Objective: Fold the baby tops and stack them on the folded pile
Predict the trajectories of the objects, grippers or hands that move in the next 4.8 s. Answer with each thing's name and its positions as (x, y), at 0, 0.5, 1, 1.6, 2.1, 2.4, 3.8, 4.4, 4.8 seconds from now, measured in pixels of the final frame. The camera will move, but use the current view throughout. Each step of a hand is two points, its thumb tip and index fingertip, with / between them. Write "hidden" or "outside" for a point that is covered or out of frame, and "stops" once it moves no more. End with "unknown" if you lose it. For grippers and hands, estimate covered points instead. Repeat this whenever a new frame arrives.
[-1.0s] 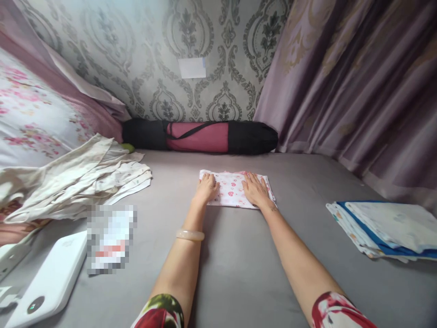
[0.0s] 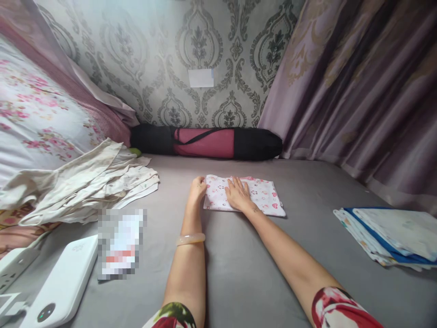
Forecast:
white baby top with pink prints and pink collar: (244, 195) (244, 195) (244, 195) (244, 195) (244, 195) (244, 195) (242, 196) (263, 192) (258, 234)
left hand: (204, 184)/(206, 179) (203, 183)/(206, 179) (201, 183)/(203, 178) (206, 181)/(208, 176) (219, 186)/(224, 182) (226, 186)/(224, 181) (219, 184)/(220, 180) (214, 184)/(219, 181) (205, 246)/(213, 244)
right hand: (227, 187)/(229, 180) (219, 188)/(221, 180) (204, 185)/(206, 178) (214, 192)/(217, 182) (237, 190)/(241, 181) (254, 189)/(259, 182) unknown

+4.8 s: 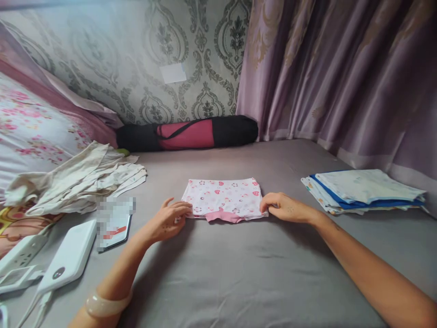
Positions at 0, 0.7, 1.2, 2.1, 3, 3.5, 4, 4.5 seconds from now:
left hand: (183, 217)/(192, 215) (218, 194)/(216, 186) (215, 193)/(213, 186) (199, 182)/(203, 181) (169, 179)/(176, 176) (165, 177)/(172, 174) (176, 172)/(183, 170) (218, 201)/(218, 190)
right hand: (270, 208)/(261, 214) (233, 190)/(238, 180) (232, 191)/(236, 182) (213, 193)/(217, 183) (193, 191)/(198, 181) (185, 192)/(190, 182) (197, 195)/(198, 183) (221, 199)/(221, 187)

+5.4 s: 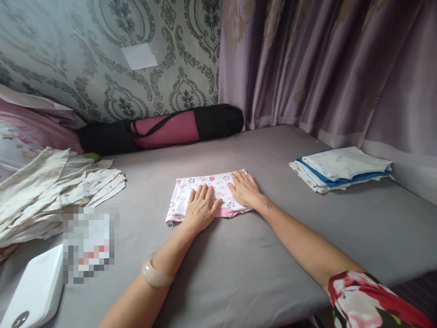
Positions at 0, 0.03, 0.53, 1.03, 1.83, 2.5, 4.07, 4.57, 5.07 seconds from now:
white baby top with pink prints and pink collar: (214, 196) (214, 196) (214, 196) (214, 196) (214, 196) (216, 195) (308, 164) (336, 156) (331, 163)
left hand: (220, 200)/(214, 188) (219, 199)/(212, 187) (200, 193)/(192, 184) (208, 190)/(206, 181) (209, 190)/(207, 181) (179, 194)/(173, 194) (294, 151)/(293, 147) (327, 152)/(323, 146) (330, 166)/(317, 161)
right hand: (230, 184)/(233, 174) (230, 183)/(234, 173) (235, 180)/(242, 171) (219, 185)/(218, 175) (228, 177)/(232, 167) (249, 172)/(249, 177) (357, 152)/(356, 148) (399, 140)/(399, 133) (396, 153)/(390, 147)

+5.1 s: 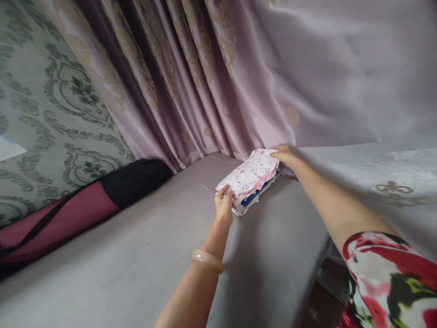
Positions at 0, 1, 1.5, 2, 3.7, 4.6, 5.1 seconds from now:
white baby top with pink prints and pink collar: (250, 174) (238, 182) stops
cream long-sleeved baby top with small prints: outside outside outside outside outside (98, 279) (154, 252)
left hand: (234, 187)/(229, 184) (198, 236)/(197, 231) (129, 276)/(134, 272) (119, 274)/(126, 265) unknown
right hand: (272, 156)/(269, 152) (247, 170)/(252, 168) unknown

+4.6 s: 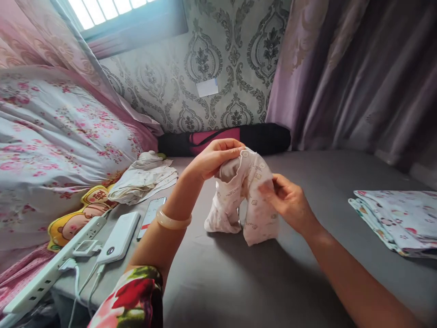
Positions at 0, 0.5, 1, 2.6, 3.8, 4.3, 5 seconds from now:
cream long-sleeved baby top with small prints: (244, 193) (278, 205) (273, 212) (268, 204) (240, 165) (250, 182) (245, 176)
left hand: (247, 150)/(244, 152) (258, 190)/(265, 176) (274, 182)/(272, 185) (252, 173)/(246, 180) (193, 148)/(189, 152) (208, 149)/(203, 152) (204, 132)/(206, 141)
right hand: (266, 184)/(258, 182) (298, 180)/(297, 190) (289, 193)/(282, 190) (301, 191)/(298, 193) (300, 141)/(293, 151) (291, 151)/(296, 156) (298, 134)/(293, 144)

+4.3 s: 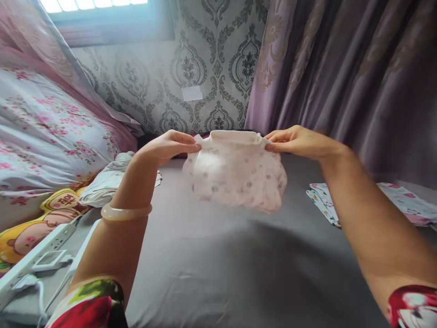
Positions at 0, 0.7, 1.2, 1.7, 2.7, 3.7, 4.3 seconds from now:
cream long-sleeved baby top with small prints: (236, 173) (233, 168) (232, 154) (234, 204) (231, 217) (229, 204) (230, 204)
left hand: (200, 147)/(195, 150) (199, 132)/(198, 140) (195, 127)/(195, 131) (157, 143)/(165, 143) (210, 177)/(208, 180) (216, 171)/(215, 172) (220, 173)/(220, 172)
right hand: (265, 148)/(269, 153) (270, 136)/(266, 144) (266, 125)/(266, 127) (309, 141)/(303, 131) (247, 180)/(250, 181) (236, 170)/(237, 170) (235, 173)/(233, 173)

